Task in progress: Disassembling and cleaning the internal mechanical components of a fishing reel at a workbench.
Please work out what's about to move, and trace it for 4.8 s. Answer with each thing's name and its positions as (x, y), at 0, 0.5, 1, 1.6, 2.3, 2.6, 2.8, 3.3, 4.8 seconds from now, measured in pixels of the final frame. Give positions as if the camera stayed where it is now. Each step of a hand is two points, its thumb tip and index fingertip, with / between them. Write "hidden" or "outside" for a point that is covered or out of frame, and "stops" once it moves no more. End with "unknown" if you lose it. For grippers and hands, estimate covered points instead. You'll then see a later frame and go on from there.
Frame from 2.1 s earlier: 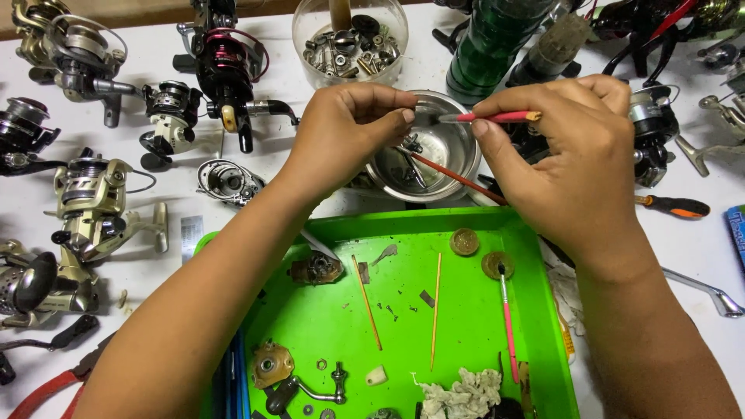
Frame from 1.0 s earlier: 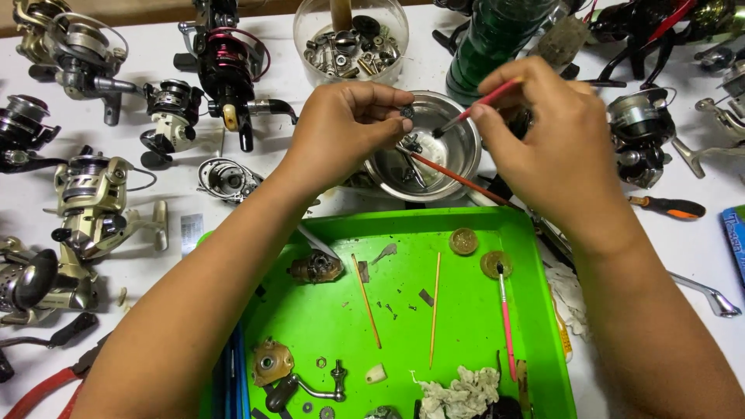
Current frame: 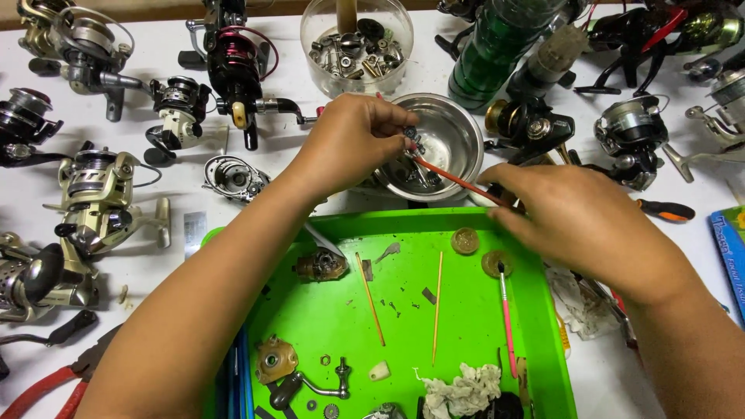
long orange-handled paintbrush: (475, 190) (462, 131) (466, 140) (529, 141) (529, 144) (534, 152) (532, 149) (510, 153) (514, 153)
left hand: (408, 144)/(420, 122) (403, 138)/(415, 120) (405, 140)/(413, 124) (395, 144)/(417, 129) (401, 148)/(415, 129) (404, 150)/(418, 139) stops
right hand: (497, 218)/(484, 183) (431, 146)/(427, 135) (442, 151)/(444, 150) (501, 138)/(492, 139) (472, 143)/(478, 133) (468, 150)/(481, 139) (467, 149)/(481, 140) (454, 154)/(460, 148) (457, 149)/(460, 146)

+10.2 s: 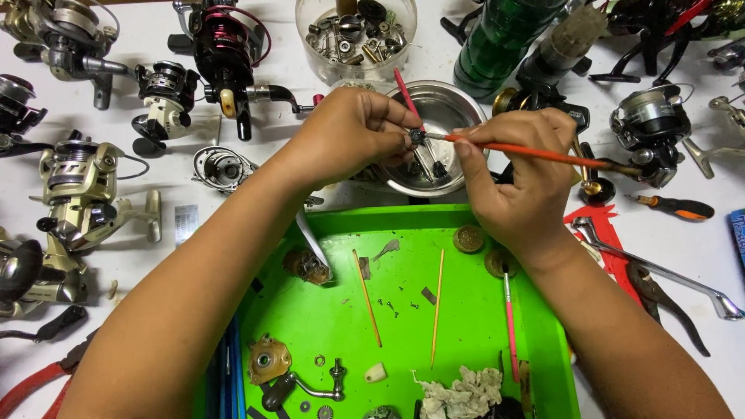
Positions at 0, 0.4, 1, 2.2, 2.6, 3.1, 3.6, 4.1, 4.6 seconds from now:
long orange-handled paintbrush: (529, 151) (528, 160) (508, 157) (522, 162) (512, 162) (505, 171) (516, 164) stops
right hand: (460, 138)/(470, 140) (457, 146)/(469, 144) (443, 148)/(451, 149) (466, 142)/(474, 141) (452, 145)/(460, 146) (451, 150)/(455, 152) (455, 148)/(463, 145) stops

